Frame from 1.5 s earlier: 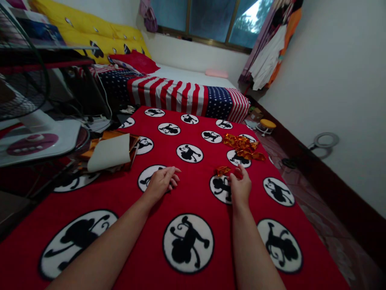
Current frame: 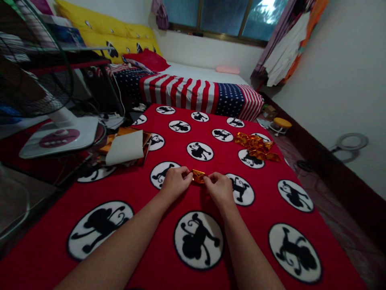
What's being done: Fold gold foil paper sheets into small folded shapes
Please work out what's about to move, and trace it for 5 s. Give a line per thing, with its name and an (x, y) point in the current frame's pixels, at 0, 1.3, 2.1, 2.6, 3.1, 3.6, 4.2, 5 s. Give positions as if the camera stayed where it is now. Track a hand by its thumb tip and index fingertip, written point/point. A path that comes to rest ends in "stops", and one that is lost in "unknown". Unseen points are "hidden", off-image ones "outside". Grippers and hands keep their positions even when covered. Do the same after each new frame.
right hand: (206, 177)/(206, 183) (208, 177)/(207, 182) (206, 182)/(206, 188) (206, 183)/(207, 190) (209, 183)/(209, 190) stops

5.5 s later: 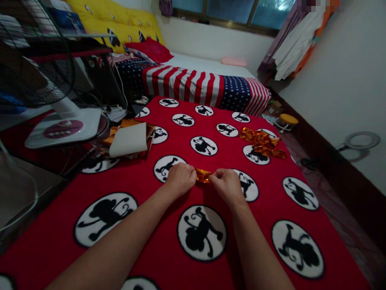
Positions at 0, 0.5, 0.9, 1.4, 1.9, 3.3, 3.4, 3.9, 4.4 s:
small folded gold foil ingot: (203, 176) (203, 175) (204, 173) (206, 173) (205, 172) (205, 170) (207, 169) (241, 158) (273, 155)
left hand: (194, 171)/(192, 177) (195, 171)/(193, 177) (196, 169)/(194, 176) (199, 172)/(197, 178) (197, 170)/(196, 177) (197, 164)/(194, 175) (198, 164)/(196, 175) (195, 161)/(193, 175) (195, 161)/(194, 174)
right hand: (214, 177)/(213, 184) (214, 177)/(213, 184) (213, 174)/(213, 181) (215, 173)/(215, 183) (214, 173)/(214, 182) (213, 168)/(216, 174) (215, 167)/(217, 174) (253, 159)/(251, 163) (276, 157)/(280, 157)

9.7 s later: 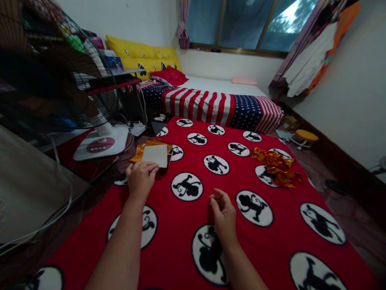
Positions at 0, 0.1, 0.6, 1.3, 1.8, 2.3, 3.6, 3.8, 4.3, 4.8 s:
gold foil sheet with white back: hidden hidden (185, 169) (208, 196) (207, 193) (212, 191) (214, 193) (213, 193) (213, 193) hidden
gold foil sheet with white back: (154, 156) (155, 157) (182, 168) (205, 197) (203, 195) (199, 193) (168, 153) (156, 150) (154, 154) (151, 155)
left hand: (157, 168)/(158, 166) (157, 168)/(159, 167) (166, 158)/(164, 157) (194, 176)/(192, 177) (189, 173)/(189, 177) (190, 176)/(189, 168) (148, 145)/(149, 145) (139, 143)/(138, 143) (143, 145)/(140, 143) (180, 160)/(178, 149)
right hand: (213, 198)/(214, 191) (212, 198)/(214, 191) (213, 196)/(213, 191) (215, 196)/(216, 192) (223, 195)/(222, 196) (226, 194)/(224, 198) (228, 195)/(228, 190) stops

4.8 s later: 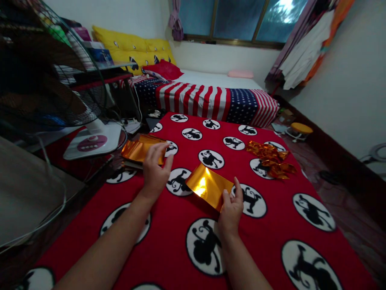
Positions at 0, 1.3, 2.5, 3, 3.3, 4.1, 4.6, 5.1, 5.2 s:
gold foil sheet with white back: hidden (207, 204) (206, 196) stops
left hand: (172, 155)/(169, 144) (201, 193)/(204, 177) (199, 185)/(199, 198) (202, 191)/(197, 193) (198, 189)/(197, 191) (199, 187)/(196, 189) stops

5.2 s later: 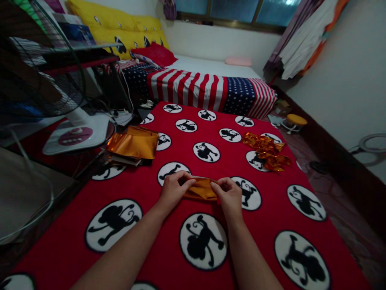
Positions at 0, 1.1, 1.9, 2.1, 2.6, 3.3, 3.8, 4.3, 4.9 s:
left hand: (194, 180)/(192, 181) (194, 179)/(188, 169) (193, 179)/(189, 170) (193, 179)/(189, 170) (191, 177)/(188, 169) (190, 177)/(188, 170) (190, 178)/(193, 173) stops

